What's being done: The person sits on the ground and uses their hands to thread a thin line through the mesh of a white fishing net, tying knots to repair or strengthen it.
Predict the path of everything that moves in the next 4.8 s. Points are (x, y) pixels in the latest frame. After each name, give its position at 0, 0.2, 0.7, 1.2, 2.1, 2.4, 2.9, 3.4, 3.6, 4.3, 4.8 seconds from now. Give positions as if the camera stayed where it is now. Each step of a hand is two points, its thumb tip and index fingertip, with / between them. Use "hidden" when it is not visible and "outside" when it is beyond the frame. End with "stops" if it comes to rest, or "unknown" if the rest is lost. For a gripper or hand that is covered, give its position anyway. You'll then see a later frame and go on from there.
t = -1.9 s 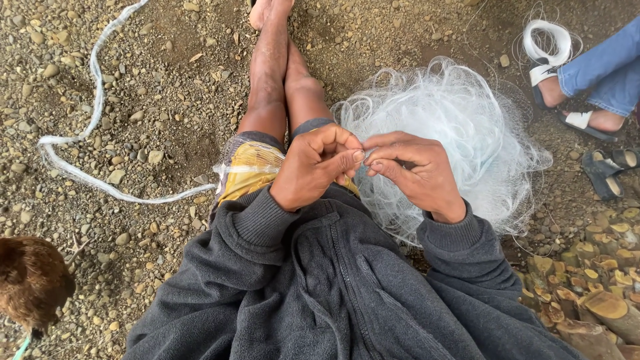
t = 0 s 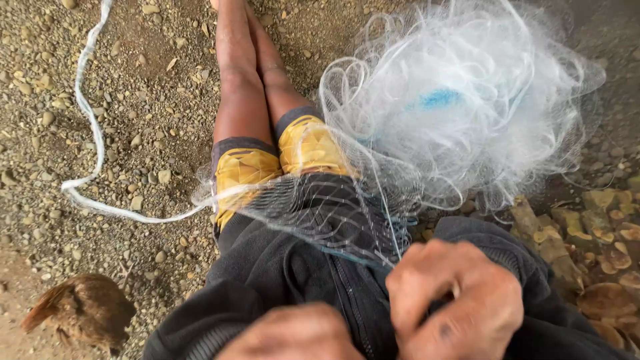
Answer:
white fishing net: (455, 110) (454, 111) (449, 109) (440, 104) (430, 104) (431, 107) (435, 109) (441, 110) (441, 110) (446, 110) (453, 108)
thin clear line: (392, 240) (375, 327) (345, 319) (360, 302) (321, 193) (320, 183) (319, 176) (317, 168) (314, 168) (318, 162) (308, 155)
left hand: (307, 315)/(307, 341) (305, 315)/(319, 302) (270, 201)/(267, 201) unknown
right hand: (428, 357)/(409, 356) (374, 309)/(357, 300) (329, 272)/(324, 289) (350, 255)/(341, 272) (331, 198)/(328, 198) (330, 190)/(327, 189) (330, 174)/(322, 165) (323, 188)/(318, 158) (321, 174)/(316, 159) (345, 151)/(332, 154) (367, 132)/(352, 136)

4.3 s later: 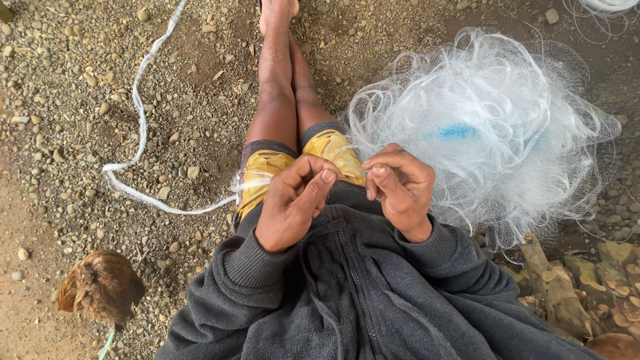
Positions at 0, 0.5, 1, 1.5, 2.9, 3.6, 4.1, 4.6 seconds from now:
white fishing net: (472, 138) (478, 137) (482, 135) (478, 137) (501, 135) (567, 141) (509, 169) (517, 154)
thin clear line: (352, 172) (344, 165) (341, 170) (336, 170) (302, 103) (340, 111) (413, 99) (344, 120)
left hand: (327, 171)/(337, 175) (293, 164)/(298, 148) (269, 158)/(266, 142) (252, 160)/(243, 144) (244, 42)/(255, 41) (308, 111)/(313, 119) (368, 155)/(383, 150) (295, 72)/(314, 63)
right hand: (377, 165)/(365, 167) (398, 151)/(384, 154) (417, 147)/(404, 151) (417, 139)/(409, 144) (342, 145)/(325, 144) (361, 108)/(353, 105) (438, 82)/(432, 71) (366, 134)/(367, 101)

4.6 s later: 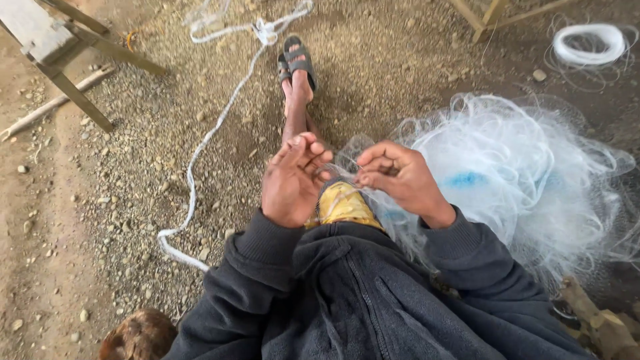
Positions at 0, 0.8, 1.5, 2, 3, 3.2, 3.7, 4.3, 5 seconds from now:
thin clear line: (342, 172) (350, 176) (343, 174) (334, 171) (363, 170) (364, 169) (390, 154) (367, 177) (348, 189)
left hand: (303, 141)/(316, 134) (332, 175)/(338, 174) (338, 159)/(343, 160) (325, 159)/(330, 157) (308, 193)/(314, 191) (297, 191)/(304, 190) (332, 211)/(339, 191) (351, 193)/(359, 191) (342, 198)/(350, 195)
right hand: (360, 181)/(357, 156) (347, 184)/(358, 153) (337, 191)/(332, 178) (340, 190)/(333, 170) (409, 145)/(404, 149) (415, 144)/(408, 148) (417, 144)/(408, 146) (392, 161)/(382, 160) (351, 187)/(341, 181)

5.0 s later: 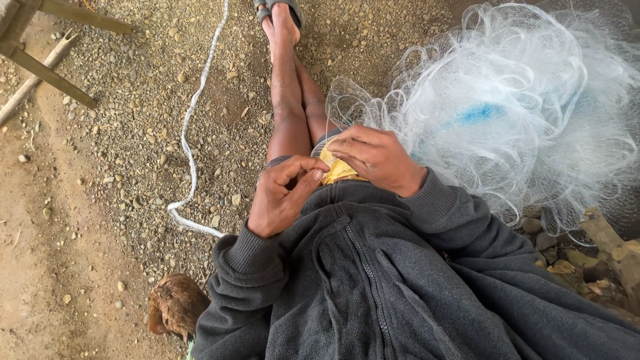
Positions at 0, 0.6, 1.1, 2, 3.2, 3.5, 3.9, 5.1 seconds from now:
white fishing net: (495, 120) (492, 121) (494, 122) (489, 122) (482, 121) stops
thin clear line: (328, 155) (333, 160) (310, 178) (307, 176) (323, 171) (320, 174) (320, 175) (316, 170)
left hand: (320, 168)/(330, 164) (298, 177)/(306, 173) (301, 181)/(310, 177) (275, 175)/(286, 175) (317, 173)/(321, 172) (316, 177)/(319, 177) (320, 180)/(322, 179) (286, 168)/(301, 166)
right hand: (334, 151)/(321, 145) (365, 136)/(365, 132) (320, 178)/(302, 157) (332, 159)/(323, 154) (328, 173)/(323, 171) (327, 175)/(322, 174) (327, 178)/(323, 175) (337, 160)/(327, 166)

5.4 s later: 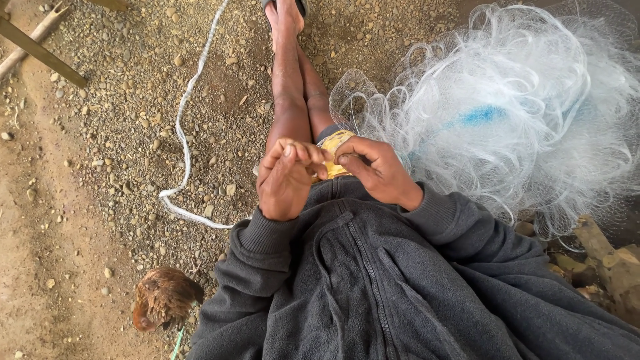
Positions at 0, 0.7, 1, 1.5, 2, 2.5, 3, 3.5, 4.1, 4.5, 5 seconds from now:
white fishing net: (495, 120) (494, 119) (489, 119) (483, 118) stops
thin clear line: (332, 160) (334, 158) (341, 166) (341, 169) (341, 164) (346, 164) (346, 164) (347, 167) (342, 165) (338, 166) (337, 171)
left hand: (289, 148)/(303, 157) (318, 151)/(324, 150) (339, 171)/(336, 162) (341, 173)/(338, 171) (337, 166)/(338, 163) (341, 166)/(341, 163) (336, 168)/(340, 168) (340, 170)/(342, 171) (311, 149)/(322, 149) (300, 156)/(309, 156) (279, 155)/(286, 156)
right hand: (339, 155)/(330, 157) (342, 160)/(343, 173) (341, 161)/(348, 174) (340, 166)/(351, 179) (343, 158)/(346, 167) (347, 158)/(354, 171) (349, 163)/(353, 174) (351, 165)/(353, 175) (355, 164)/(352, 169) (352, 164)/(347, 166) (360, 173)/(353, 166)

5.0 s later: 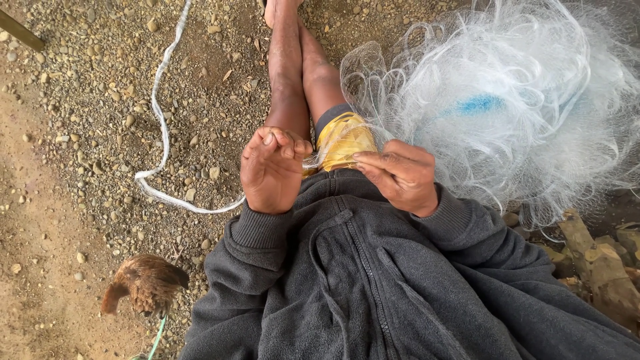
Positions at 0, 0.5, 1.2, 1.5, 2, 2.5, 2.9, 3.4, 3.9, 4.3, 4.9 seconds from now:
white fishing net: (494, 110) (522, 110) (541, 126) (519, 127) (514, 125) (522, 125) (523, 122) (542, 123) (531, 122) (515, 125) (506, 123)
thin clear line: (335, 158) (360, 135) (394, 122) (359, 135) (341, 134) (342, 119) (340, 128) (361, 131) (352, 134) (359, 137) (356, 143)
left hand: (272, 139)/(280, 140) (278, 160)/(289, 155) (363, 113)/(384, 100) (321, 86)/(333, 87) (319, 96)/(328, 102) (311, 98)/(322, 102) (318, 108)/(331, 111) (348, 129)/(355, 129) (337, 123)/(344, 124) (357, 134)/(364, 132) (343, 146)/(355, 132)
right hand: (360, 162)/(353, 154) (425, 131)/(405, 120) (404, 136)/(401, 114) (383, 153)/(372, 129) (357, 155)/(352, 146) (401, 136)/(405, 110) (352, 151)/(344, 138) (365, 133)/(357, 130) (359, 141)/(356, 138) (352, 158)/(356, 154) (357, 156)/(360, 161)

